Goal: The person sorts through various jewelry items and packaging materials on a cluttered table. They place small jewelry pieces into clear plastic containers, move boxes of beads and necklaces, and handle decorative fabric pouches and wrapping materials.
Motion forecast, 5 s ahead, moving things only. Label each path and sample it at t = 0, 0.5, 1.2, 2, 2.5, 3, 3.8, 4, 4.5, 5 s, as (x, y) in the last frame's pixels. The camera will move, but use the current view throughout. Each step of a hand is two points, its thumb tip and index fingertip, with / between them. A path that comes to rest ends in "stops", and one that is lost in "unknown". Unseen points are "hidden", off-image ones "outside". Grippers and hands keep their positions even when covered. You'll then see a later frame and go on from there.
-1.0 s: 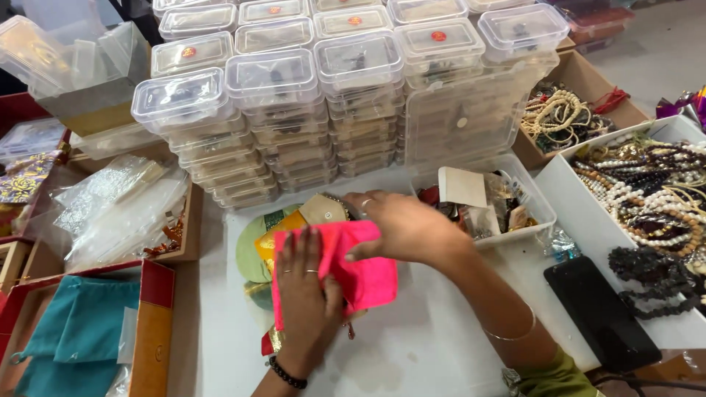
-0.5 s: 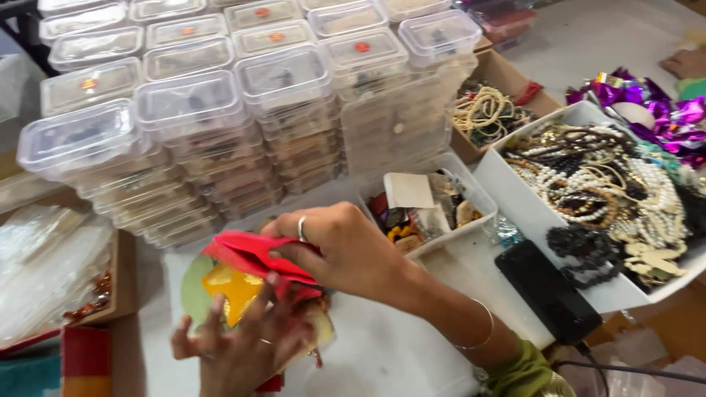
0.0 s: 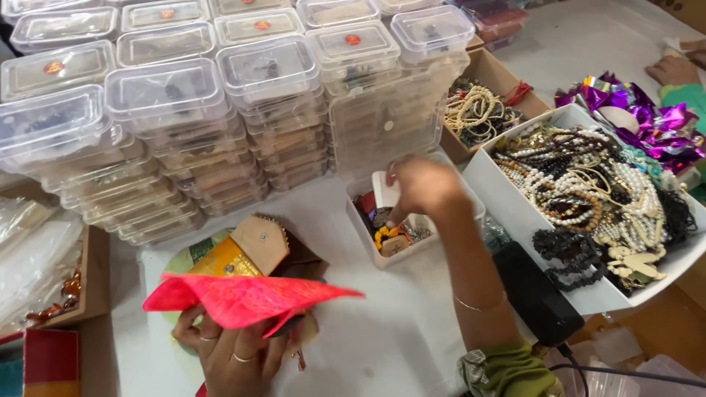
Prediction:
bright pink fabric pouch: (248, 299) (290, 314) (273, 313) (295, 343) (297, 342) (286, 314) (265, 283) (282, 293) (291, 302) (300, 308)
small flat white square box: (385, 189) (383, 163) (331, 160) hidden hidden hidden hidden hidden hidden hidden
round dark beaded face keychain: hidden (374, 211) (374, 211) (374, 211) (374, 211) (374, 211) (374, 211) (373, 209) (333, 189) (299, 241)
left hand: (280, 327)/(267, 311) (298, 336)/(292, 330) (256, 315)/(250, 290) (284, 311)/(279, 302) (286, 309)/(280, 315) (268, 309)/(260, 294) (240, 293)/(239, 281) (257, 293)/(252, 281) (270, 298)/(262, 286) (279, 306)/(272, 294)
right hand: (391, 221)/(389, 179) (389, 151)/(389, 136) (349, 174)/(350, 150) outside unknown

